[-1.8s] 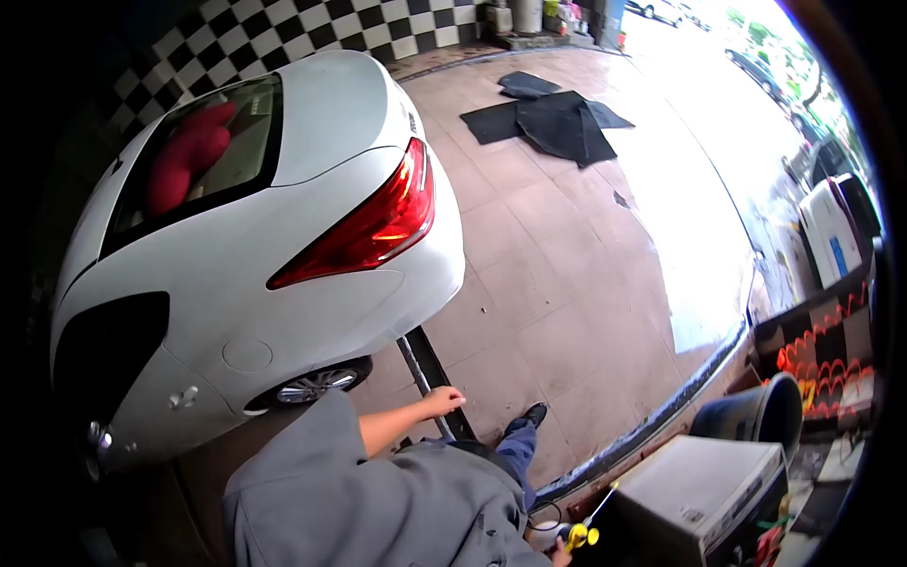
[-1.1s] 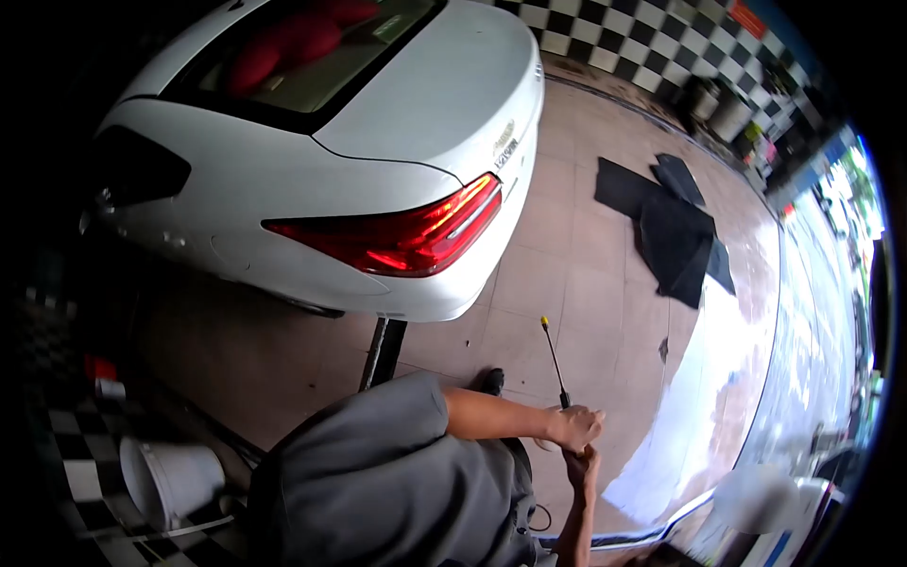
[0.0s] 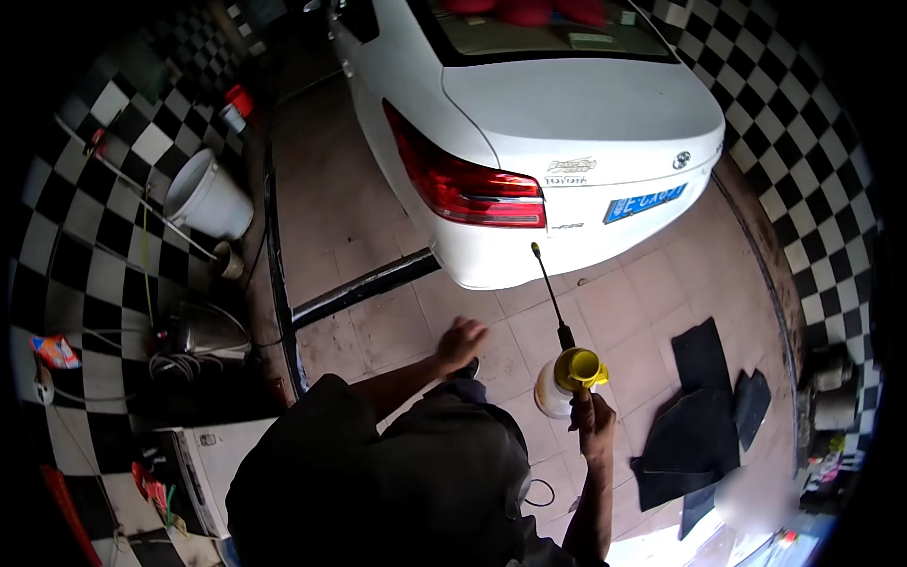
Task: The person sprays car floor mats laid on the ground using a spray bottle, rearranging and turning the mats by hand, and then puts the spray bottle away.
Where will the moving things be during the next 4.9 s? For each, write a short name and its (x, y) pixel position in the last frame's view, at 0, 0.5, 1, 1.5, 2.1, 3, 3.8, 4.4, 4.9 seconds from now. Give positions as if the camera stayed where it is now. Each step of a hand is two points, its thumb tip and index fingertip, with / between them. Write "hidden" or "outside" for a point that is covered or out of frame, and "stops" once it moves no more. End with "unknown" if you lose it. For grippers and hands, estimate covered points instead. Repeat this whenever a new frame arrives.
pump spray bottle with yellow top: (568, 380) (522, 272) (566, 310) (618, 333) (631, 336) (628, 337) (747, 291) (758, 259) (777, 229)
left hand: (481, 336)/(478, 332) (382, 378)/(380, 384) (430, 326)/(428, 329) (436, 358)/(431, 362) (446, 398)/(440, 400) (492, 381)/(487, 384) (574, 368)/(568, 370) (609, 317)/(604, 321) (640, 342)/(634, 346)
right hand: (586, 393)/(576, 407) (555, 278)/(547, 302) (609, 322)/(590, 345) (641, 349)/(627, 363) (648, 347)/(637, 361) (637, 343)/(634, 354) (755, 300)/(749, 310) (771, 266)/(766, 276) (782, 234)/(779, 243)

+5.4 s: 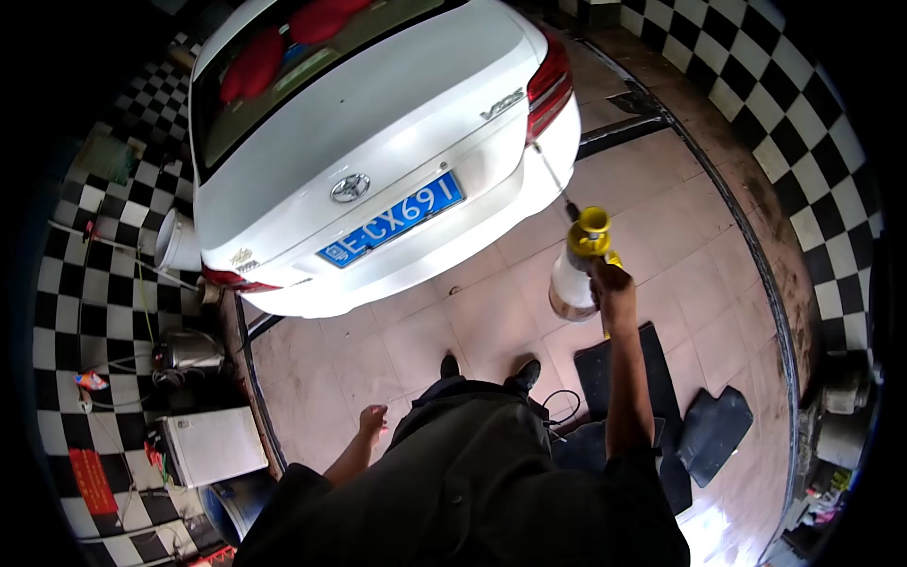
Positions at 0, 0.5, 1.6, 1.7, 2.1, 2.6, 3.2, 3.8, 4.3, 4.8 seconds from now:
pump spray bottle with yellow top: (582, 259) (567, 330) (468, 559) (469, 559) (501, 560) (504, 536) (484, 543) (496, 541) (535, 518) (523, 497)
left hand: (386, 406)/(385, 408) (380, 412)/(380, 413) (385, 417)/(384, 415) (395, 430)/(393, 427) (425, 450)/(422, 445) (531, 494)/(536, 486) (486, 550)/(487, 554) (500, 552)/(508, 554) (525, 472)/(528, 465) (533, 451)/(529, 445)
right hand: (601, 261)/(594, 281) (596, 325)/(586, 342) (483, 566)/(468, 564) (482, 565)/(469, 563) (505, 564)/(494, 562) (499, 536)/(489, 536) (469, 534)/(463, 533) (485, 531)/(475, 529) (532, 517)/(523, 515) (518, 500)/(509, 502)

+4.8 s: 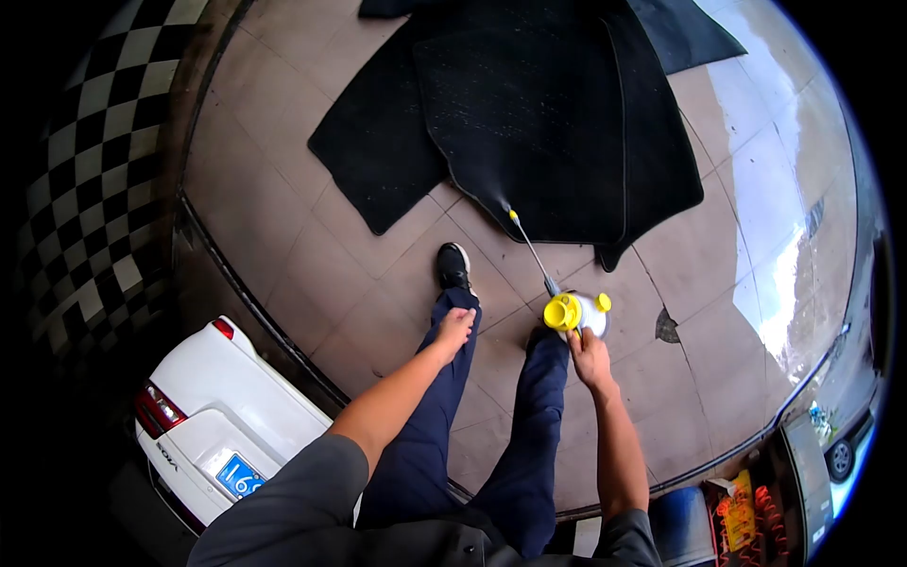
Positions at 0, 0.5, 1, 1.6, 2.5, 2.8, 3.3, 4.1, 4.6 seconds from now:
pump spray bottle with yellow top: (574, 313) (625, 350) (606, 332) (627, 441) (470, 231) (509, 283) (563, 329) (398, 151) (404, 146)
black carpet mat with angled corners: (522, 130) (522, 130) (518, 126) (367, 6) (248, 75) stops
long black carpet mat: (658, 125) (658, 125) (658, 125) (658, 125) (658, 125) (658, 125) (658, 125) (658, 125) (621, 154)
left hand: (474, 311)/(473, 315) (517, 249)/(508, 257) (521, 218)/(521, 220) (273, 68)/(290, 61) (143, 142)/(165, 148) (260, 234)/(276, 242) (327, 271)/(331, 277) (364, 187)/(380, 203) (365, 150)/(376, 168)
right hand: (573, 333)/(584, 344) (626, 375)/(623, 383) (615, 365)/(613, 373) (673, 470)/(643, 482) (587, 260)/(532, 317) (580, 307)/(548, 344) (585, 334)/(570, 354) (565, 217)/(572, 214) (668, 212)/(674, 229)

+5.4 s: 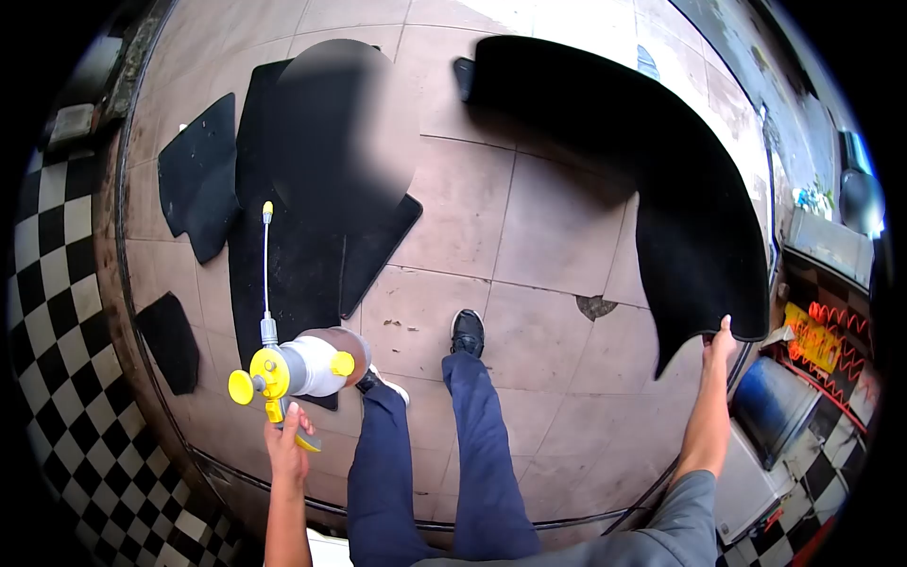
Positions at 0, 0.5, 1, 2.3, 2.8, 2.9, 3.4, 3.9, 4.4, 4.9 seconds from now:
pump spray bottle with yellow top: (303, 367) (301, 407) (218, 542) (448, 496) (608, 545) (603, 547) (581, 544) (584, 456) (637, 263) (639, 192)
long black carpet mat: (666, 163) (676, 272) (760, 71) (597, 183) stops
left hand: (291, 407)/(298, 412) (294, 451)/(294, 454) outside/(228, 562) (454, 557)/(444, 520) outside outside/(603, 560) outside (495, 485)/(482, 454) (300, 496)/(297, 499) (291, 448)/(290, 448)
right hand: (729, 310)/(720, 316) (770, 305)/(763, 316) unknown

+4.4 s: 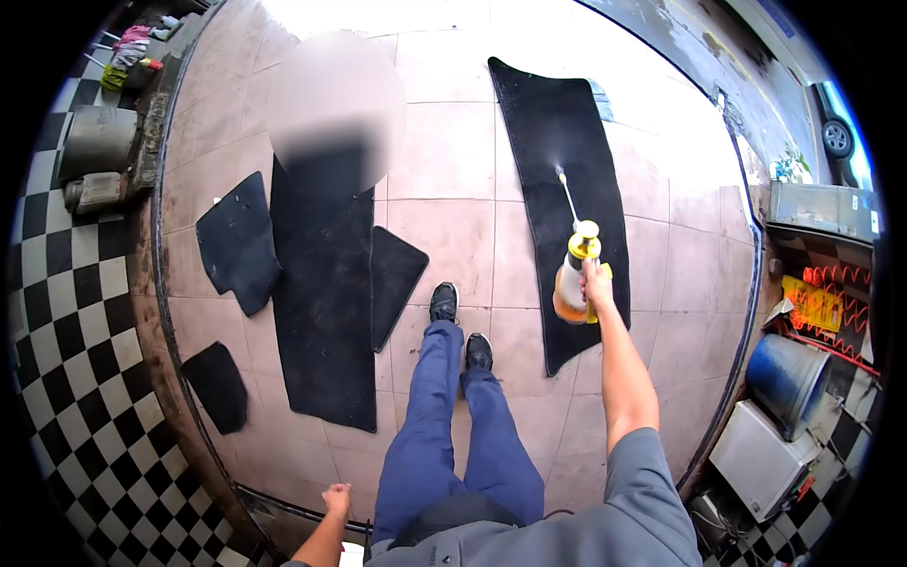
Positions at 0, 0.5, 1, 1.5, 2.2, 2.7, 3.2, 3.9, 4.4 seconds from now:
pump spray bottle with yellow top: (578, 274) (573, 220) (580, 356) (601, 427) (589, 308) (575, 445) (570, 425) (574, 416) (530, 374)
small rectangular black mat: (394, 281) (394, 281) (394, 281) (394, 281) (394, 281) (394, 281) (394, 275) (439, 273) (453, 272)
left hand: (350, 483)/(346, 486) (343, 441)/(341, 443) (361, 455)/(360, 458) (393, 498)/(391, 499) (393, 503)/(392, 503) (392, 442)/(389, 442) (406, 322)/(395, 321) (471, 290)/(459, 287) (391, 432)/(383, 434)
right hand: (587, 257)/(582, 274) (599, 200)/(591, 215) (594, 345)/(588, 357) (608, 419)/(601, 428) (595, 304)/(594, 318) (585, 434)/(581, 445) (593, 435)/(581, 441) (596, 423)/(585, 429) (539, 380)/(539, 391)

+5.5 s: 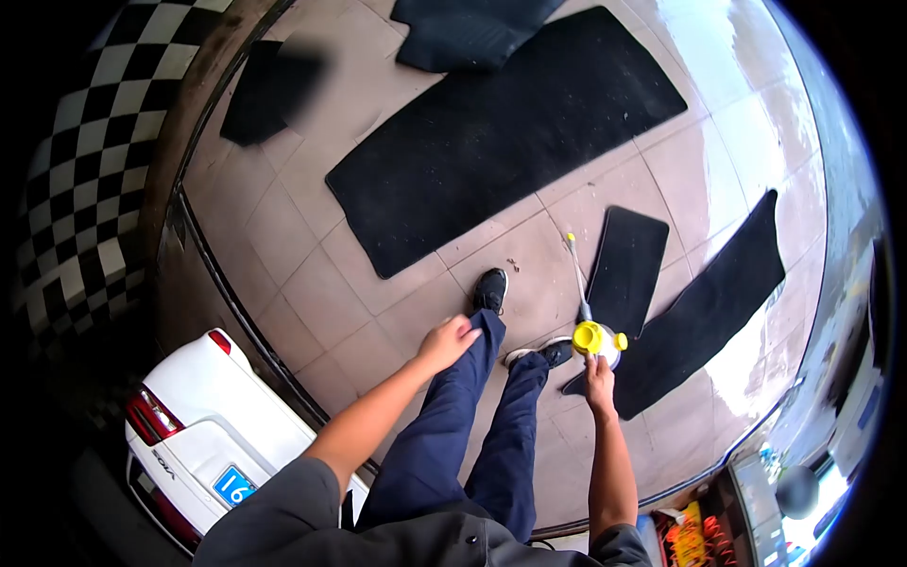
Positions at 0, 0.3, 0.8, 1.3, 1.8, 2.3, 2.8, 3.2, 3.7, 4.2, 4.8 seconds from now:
pump spray bottle with yellow top: (597, 343) (563, 318) (578, 291) (584, 274) (573, 194) (483, 228) (651, 243) (680, 177) (760, 183) (786, 48) hidden
left hand: (477, 334)/(465, 330) (553, 313)/(542, 298) (530, 287)/(536, 278) (532, 255)/(536, 244) (423, 372)/(414, 368) (422, 453)/(417, 455) (425, 439)/(420, 439) (442, 394)/(437, 393) (453, 345)/(448, 348) (694, 75)/(684, 82) unknown
right hand: (590, 357)/(591, 367) (549, 340)/(562, 344) (588, 317)/(601, 326) (566, 297)/(588, 304) (563, 197)/(575, 213) (468, 243)/(487, 242) (646, 237)/(648, 255) (684, 175)/(688, 189) (757, 158)/(762, 182) (788, 53)/(795, 73) unknown

